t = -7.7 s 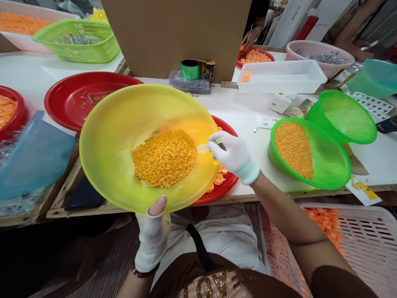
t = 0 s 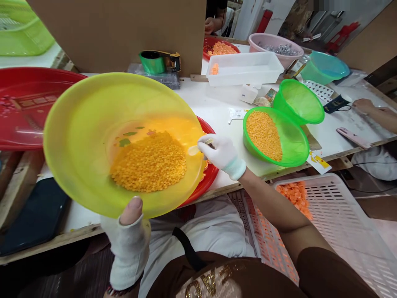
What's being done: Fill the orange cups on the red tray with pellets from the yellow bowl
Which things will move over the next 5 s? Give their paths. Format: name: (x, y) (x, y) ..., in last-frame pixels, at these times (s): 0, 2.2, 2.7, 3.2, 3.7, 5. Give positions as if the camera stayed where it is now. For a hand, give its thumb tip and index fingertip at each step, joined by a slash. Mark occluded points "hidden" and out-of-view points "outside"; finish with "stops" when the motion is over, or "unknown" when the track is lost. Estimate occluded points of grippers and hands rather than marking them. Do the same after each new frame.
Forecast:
yellow plastic bowl of pellets: (125, 144) hidden hidden (101, 145) (118, 145) hidden
small cream plastic spoon: (199, 147) (182, 155) (212, 128) (202, 130) (175, 157) (208, 125)
right hand: (200, 144)/(198, 147) (181, 149)/(183, 150) (213, 125)/(213, 126) (204, 127)/(201, 129) (175, 153)/(174, 155) (209, 123)/(207, 123)

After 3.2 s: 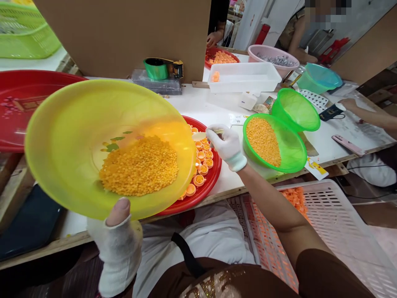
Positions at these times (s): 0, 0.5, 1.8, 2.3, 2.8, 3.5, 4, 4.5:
yellow plastic bowl of pellets: (110, 149) (126, 149) hidden hidden (118, 148) (119, 152) (108, 152) (95, 151)
small cream plastic spoon: (205, 135) (178, 162) (210, 131) (211, 130) (188, 147) (178, 160) (206, 134) (195, 132)
left hand: (133, 194)/(117, 175) (142, 197)/(124, 179) unknown
right hand: (207, 133)/(205, 134) (179, 158)/(178, 159) (211, 128)/(209, 128) (212, 128)/(211, 127) (188, 145)/(188, 145) (176, 154)/(181, 157) (205, 130)/(205, 131) (196, 133)/(193, 135)

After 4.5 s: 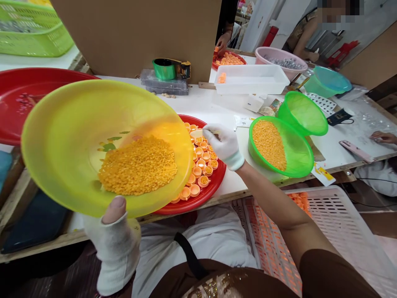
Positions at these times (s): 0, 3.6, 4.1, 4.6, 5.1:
yellow plastic bowl of pellets: (107, 148) (130, 146) (117, 147) (102, 148) (131, 146)
small cream plastic spoon: (203, 132) (180, 163) (215, 146) (217, 147) (182, 166)
left hand: (129, 195)/(111, 172) (143, 197)/(111, 177) unknown
right hand: (204, 133)/(201, 135) (180, 159)/(178, 161) (212, 141)/(214, 145) (216, 146)/(214, 148) (183, 162)/(182, 164)

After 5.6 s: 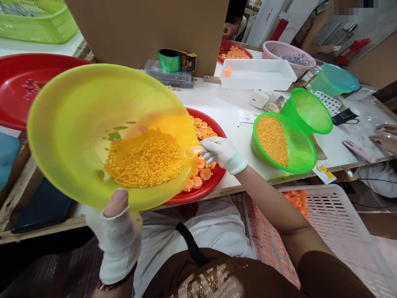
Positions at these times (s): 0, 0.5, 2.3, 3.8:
yellow plastic bowl of pellets: (113, 137) hidden (100, 135) hidden
small cream plastic spoon: (201, 147) (217, 148) (201, 139) (205, 145)
right hand: (201, 143)/(201, 145) (217, 146)/(214, 149) (204, 137)/(201, 139) (207, 141)/(205, 143)

